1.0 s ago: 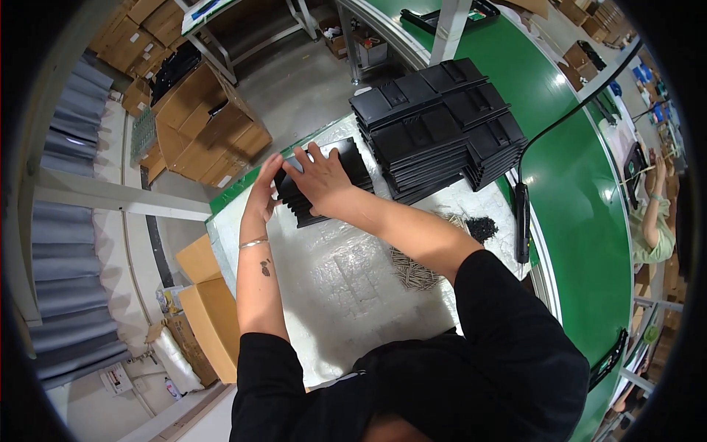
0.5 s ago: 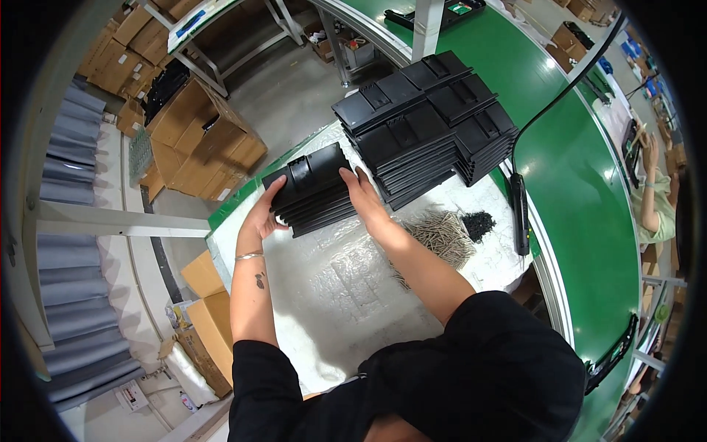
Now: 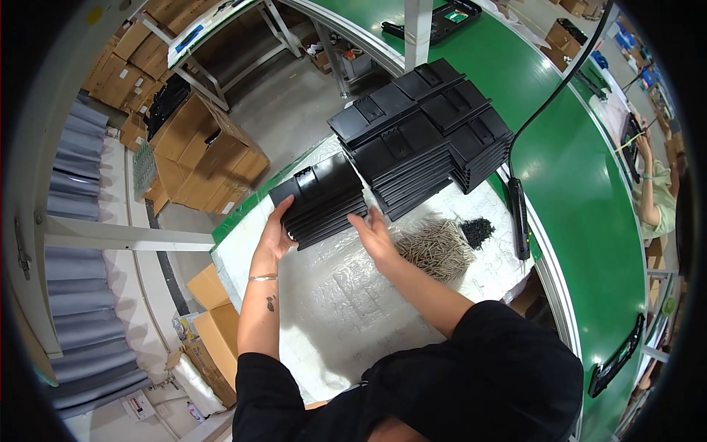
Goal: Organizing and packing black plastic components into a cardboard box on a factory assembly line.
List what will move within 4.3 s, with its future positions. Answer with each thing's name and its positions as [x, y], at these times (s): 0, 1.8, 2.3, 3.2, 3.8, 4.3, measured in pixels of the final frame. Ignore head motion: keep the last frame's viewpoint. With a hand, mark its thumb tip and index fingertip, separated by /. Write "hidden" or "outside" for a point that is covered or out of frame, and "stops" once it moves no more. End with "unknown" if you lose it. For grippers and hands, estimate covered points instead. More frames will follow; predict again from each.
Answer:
stack of black plastic covers: hidden [240, 409] [302, 368] [291, 362] [228, 381] [252, 344]
left hand: [288, 196]/[306, 202] [287, 380]/[293, 377] [308, 354]/[317, 357] [302, 358]/[307, 352] [249, 390]/[241, 378] [275, 332]/[261, 297]
right hand: [346, 215]/[369, 205] [240, 403]/[235, 403] [320, 349]/[330, 343] [315, 345]/[328, 339] [246, 372]/[251, 350] [288, 304]/[301, 270]

